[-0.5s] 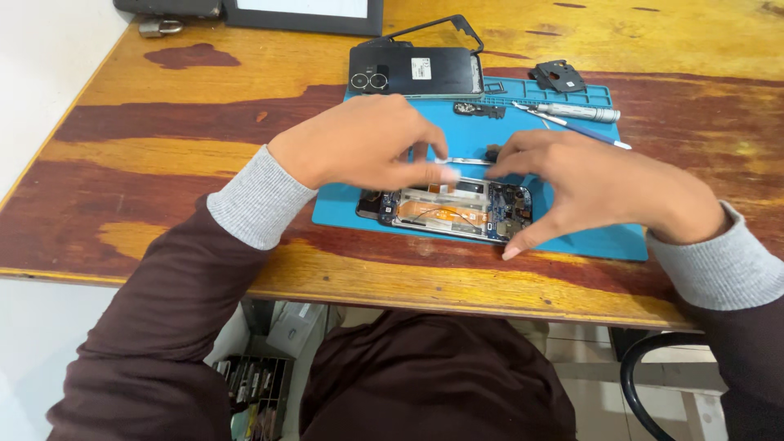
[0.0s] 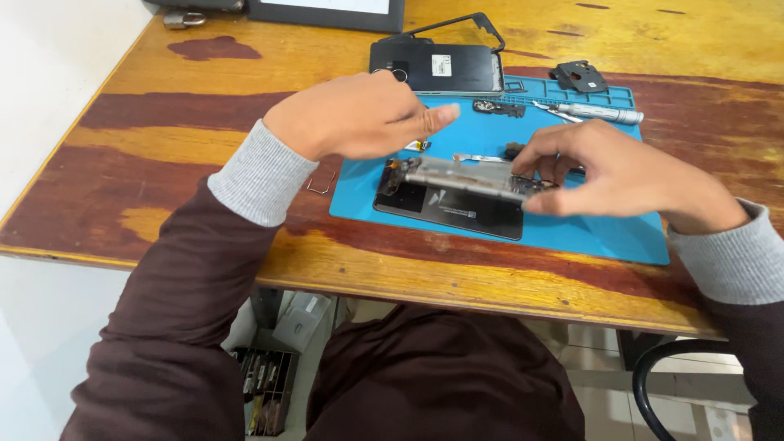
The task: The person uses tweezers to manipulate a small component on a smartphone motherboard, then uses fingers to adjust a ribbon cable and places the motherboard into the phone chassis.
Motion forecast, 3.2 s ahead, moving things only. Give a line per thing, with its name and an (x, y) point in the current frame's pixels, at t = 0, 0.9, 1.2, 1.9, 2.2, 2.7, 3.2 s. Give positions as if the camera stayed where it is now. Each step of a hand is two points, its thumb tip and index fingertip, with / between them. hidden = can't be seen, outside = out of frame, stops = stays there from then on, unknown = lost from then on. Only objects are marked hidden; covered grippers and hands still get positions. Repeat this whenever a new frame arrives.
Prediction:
open smartphone chassis with circuit boards and orange ribbon cables: (466, 181) (455, 198) (447, 195) (447, 202) stops
left hand: (452, 113)/(390, 142) (398, 228)/(416, 153) (407, 230)/(428, 157) (451, 254)/(470, 188) (458, 251)/(460, 193) (455, 252)/(458, 192) (454, 252)/(464, 198)
right hand: (535, 208)/(522, 177) (499, 250)/(495, 175) (495, 247)/(487, 176) (514, 254)/(495, 172) (524, 246)/(496, 187) (509, 260)/(484, 204) (496, 258)/(485, 204)

